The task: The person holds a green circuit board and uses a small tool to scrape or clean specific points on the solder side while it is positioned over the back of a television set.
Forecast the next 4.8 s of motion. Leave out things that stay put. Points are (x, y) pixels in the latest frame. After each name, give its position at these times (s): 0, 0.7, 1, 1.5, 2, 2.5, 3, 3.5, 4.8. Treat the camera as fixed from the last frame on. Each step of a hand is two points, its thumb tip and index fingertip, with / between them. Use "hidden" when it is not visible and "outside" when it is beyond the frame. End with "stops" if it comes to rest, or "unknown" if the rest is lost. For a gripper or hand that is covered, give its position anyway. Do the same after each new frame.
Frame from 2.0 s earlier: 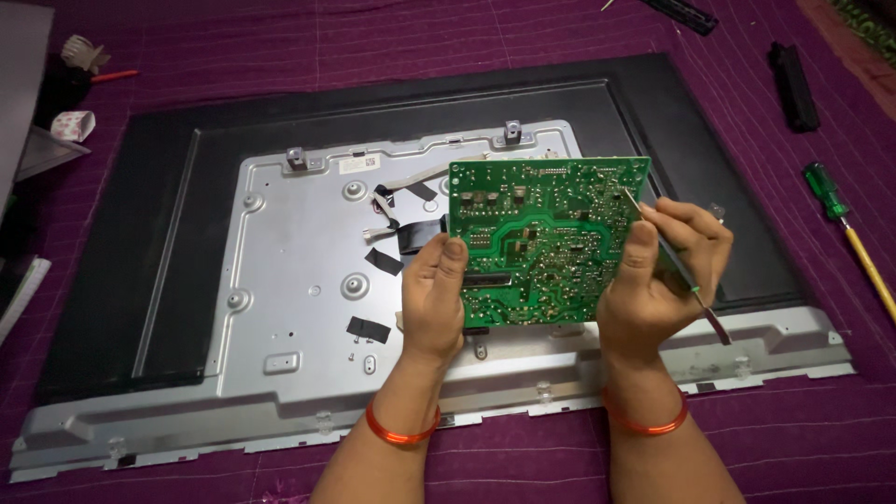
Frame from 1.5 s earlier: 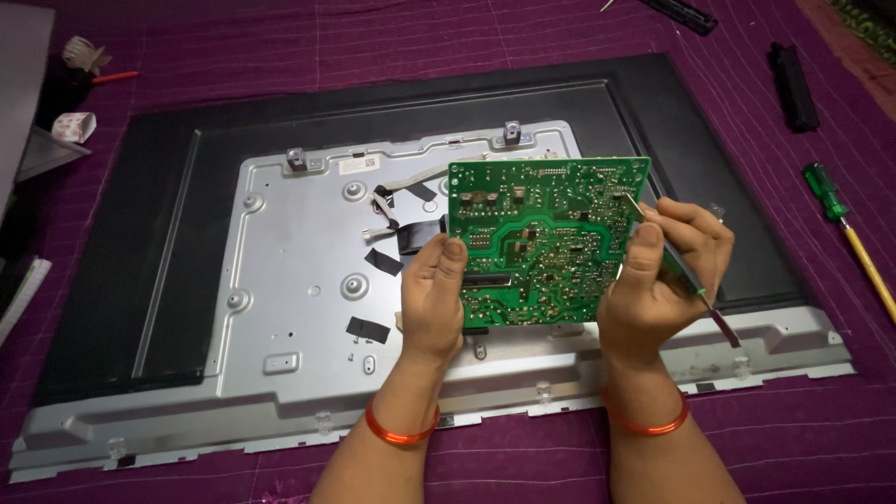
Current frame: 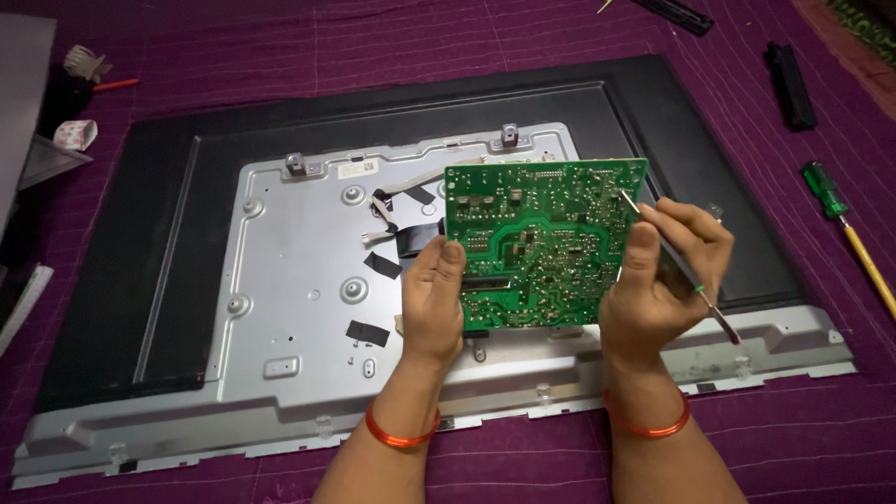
green-handled metal scraper tool: (680, 266) (681, 263) (685, 267) (685, 265) (686, 268) (677, 261) (685, 266) (689, 267) (634, 259)
right hand: (638, 226)/(641, 215) (641, 221)/(641, 210) (649, 227)/(645, 217) (648, 226)/(644, 216) (649, 225)/(645, 215) (636, 224)/(640, 211) (645, 225)/(642, 217) (651, 226)/(648, 215) (607, 218)/(617, 206)

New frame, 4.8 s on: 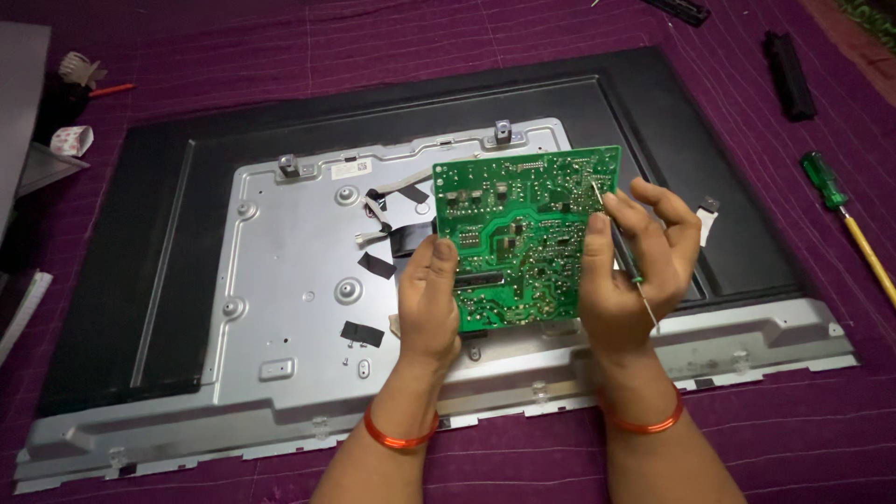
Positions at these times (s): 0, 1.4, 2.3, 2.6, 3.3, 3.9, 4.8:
green-handled metal scraper tool: (626, 256) (662, 273) (669, 247) (665, 240) (632, 242) (662, 245) (654, 252)
left hand: (441, 246)/(469, 249) (447, 251)/(471, 252) (437, 236)/(471, 232) (438, 235)/(471, 229) (438, 235)/(470, 231) (436, 235)/(466, 236) (441, 240)/(469, 241)
right hand: (598, 216)/(608, 204) (631, 227)/(627, 216) (630, 212)/(623, 218) (626, 208)/(619, 212) (587, 206)/(599, 194) (623, 217)/(609, 227) (611, 218)/(605, 226)

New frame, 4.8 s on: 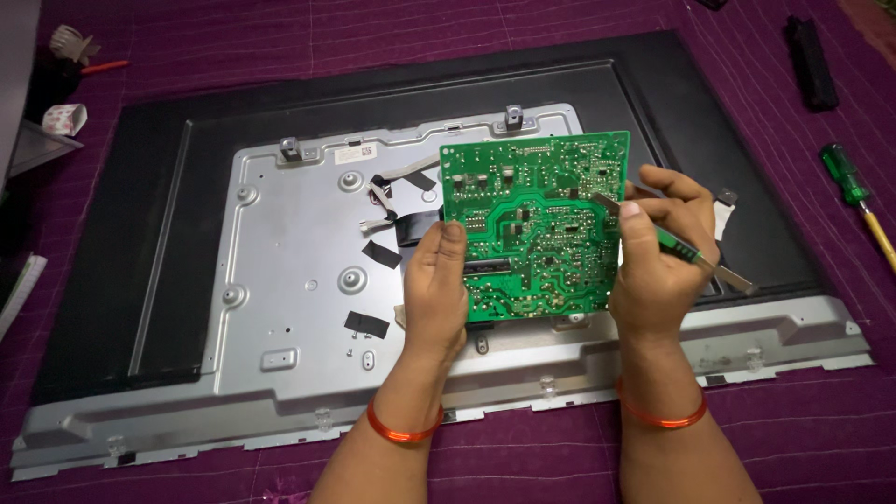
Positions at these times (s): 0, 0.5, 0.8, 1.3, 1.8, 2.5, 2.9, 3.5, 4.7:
green-handled metal scraper tool: (672, 244) (672, 243) (673, 242) (667, 241) (664, 241) (660, 237) (662, 239) (659, 238) (647, 243)
right hand: (628, 208)/(621, 216) (627, 209)/(620, 219) (629, 210)/(620, 217) (623, 210)/(618, 213) (621, 207)/(616, 210) (618, 204)/(614, 205) (617, 204)/(613, 205) (616, 206)/(611, 209) (597, 211)/(596, 209)

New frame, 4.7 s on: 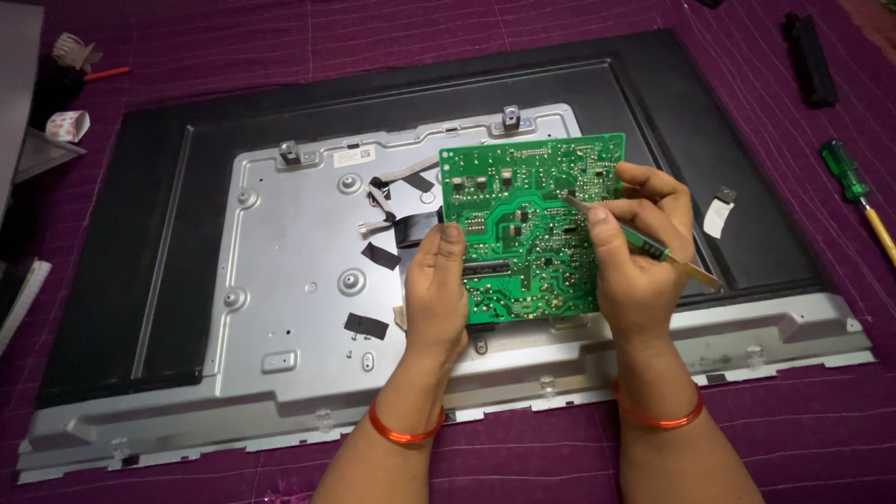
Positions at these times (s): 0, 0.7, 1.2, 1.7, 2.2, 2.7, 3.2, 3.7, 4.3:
green circuit board: (532, 228) (533, 230) (535, 232) (528, 245) (529, 246) stops
green-handled metal scraper tool: (643, 242) (642, 239) (669, 237) (666, 248) (661, 246) (655, 240) (657, 245) stops
left hand: (450, 228)/(478, 229) (450, 228)/(478, 229) (451, 230)/(482, 216) (444, 226)/(479, 207) (445, 229)/(481, 225) (451, 230)/(483, 246) stops
right hand: (592, 211)/(591, 209) (593, 208)/(592, 201) (636, 202)/(623, 198) (628, 210)/(617, 204) (622, 213)/(610, 200) (609, 201)/(607, 194) (615, 208)/(609, 199) (614, 208)/(612, 194) (608, 211)/(606, 203)

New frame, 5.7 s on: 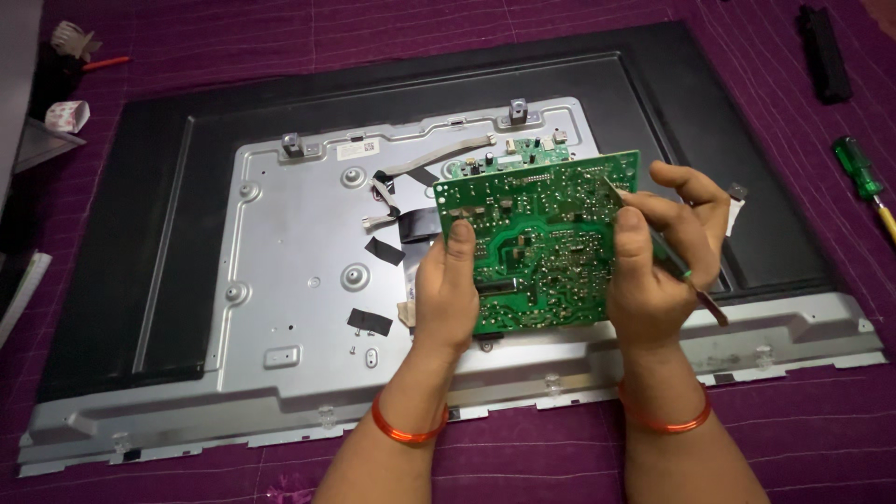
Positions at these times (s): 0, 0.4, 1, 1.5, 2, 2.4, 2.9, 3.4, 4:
green-handled metal scraper tool: (666, 252) (659, 248) (653, 250) (655, 257) (657, 259) (626, 248) (634, 250) (646, 251) (660, 251)
right hand: (621, 212)/(614, 208) (615, 207)/(614, 204) (610, 212)/(610, 211) (615, 220)/(610, 225) (613, 222)/(608, 223) (578, 220)/(581, 213) (586, 221)/(589, 214) (599, 216)/(600, 216) (615, 216)/(611, 220)

